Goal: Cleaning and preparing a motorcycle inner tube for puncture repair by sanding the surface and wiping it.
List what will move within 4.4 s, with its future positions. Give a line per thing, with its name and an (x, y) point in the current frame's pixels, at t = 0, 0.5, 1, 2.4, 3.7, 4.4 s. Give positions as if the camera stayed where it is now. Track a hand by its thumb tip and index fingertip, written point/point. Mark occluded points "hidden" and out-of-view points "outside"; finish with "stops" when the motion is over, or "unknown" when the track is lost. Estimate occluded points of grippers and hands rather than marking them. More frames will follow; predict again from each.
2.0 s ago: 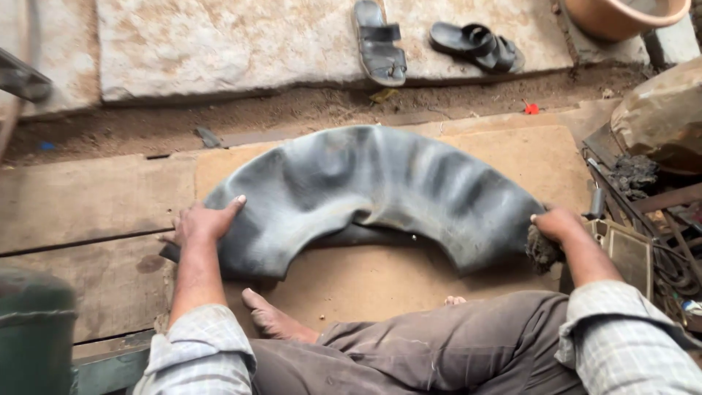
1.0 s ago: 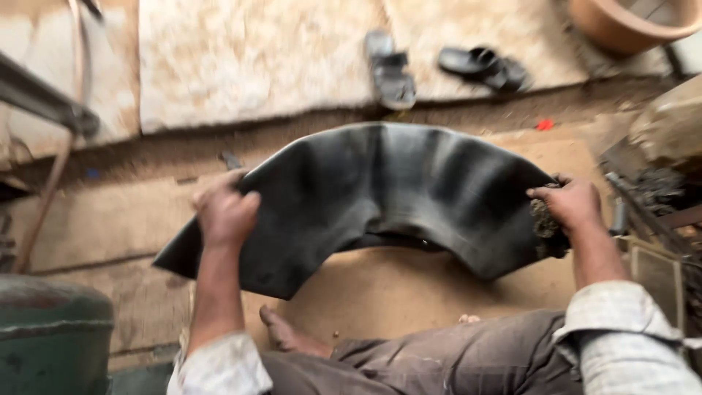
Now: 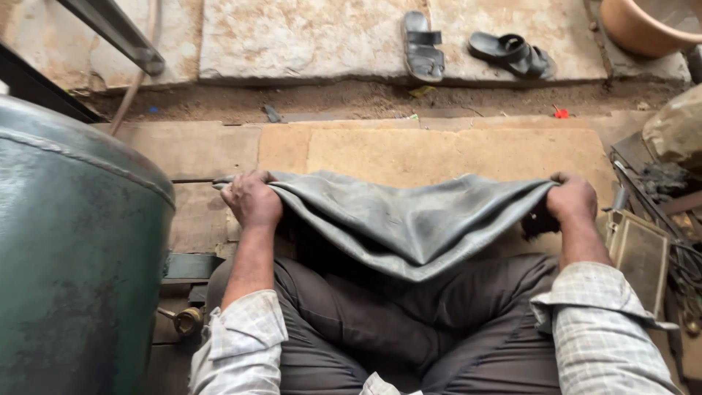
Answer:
black rubber inner tube: (408, 223) (402, 222) (400, 224) (439, 215) (421, 211) (400, 213)
dark dirty rag: (536, 223) (537, 219) (535, 221) (516, 216) (502, 222) hidden
left hand: (265, 180)/(275, 182) (268, 178)/(277, 183) (270, 179)/(277, 182) (412, 225)/(424, 209) (443, 250)/(437, 236) (444, 256)/(443, 233)
right hand: (545, 187)/(552, 180) (545, 186)/(547, 179) (542, 188)/(545, 180) (518, 185)/(521, 168) (512, 188)/(515, 169) (455, 186)/(448, 181)

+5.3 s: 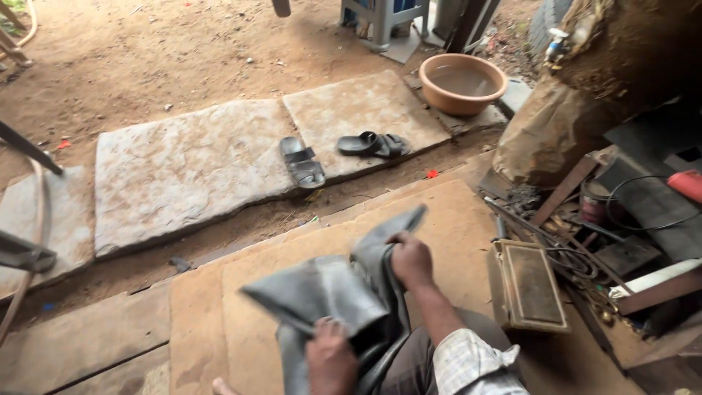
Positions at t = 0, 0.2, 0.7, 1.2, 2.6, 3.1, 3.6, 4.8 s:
black rubber inner tube: (346, 302) (342, 307) (305, 323) (287, 327) (303, 324) (302, 333) (304, 334) (316, 229)
dark dirty rag: hidden (419, 290) (470, 241) (509, 206) stops
left hand: (342, 344)/(345, 328) (262, 330)/(266, 319) (155, 363)/(153, 348) (215, 325)/(196, 320) (212, 325)/(196, 354) (248, 331)/(212, 319) (320, 385)/(298, 341) (251, 146)/(249, 138)
right hand: (400, 244)/(388, 241) (415, 250)/(408, 243) (493, 209)/(491, 208) (416, 236)/(415, 229) (388, 244)/(395, 244) (378, 253)/(392, 260) (384, 310)/(387, 299) unknown

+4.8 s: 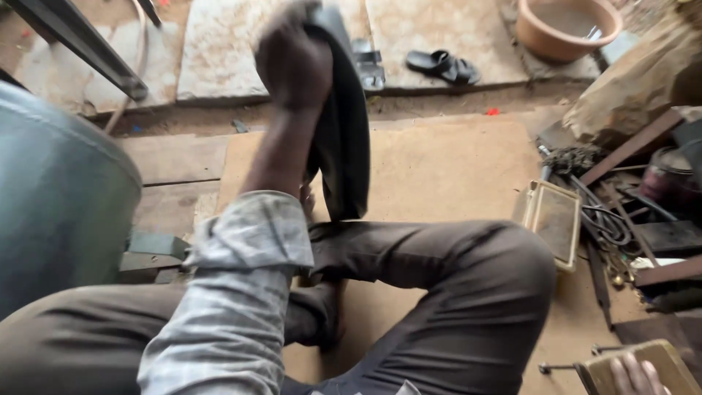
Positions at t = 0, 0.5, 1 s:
black rubber inner tube: (342, 121) (353, 41) (334, 41)
left hand: (303, 25)/(303, 18) outside outside

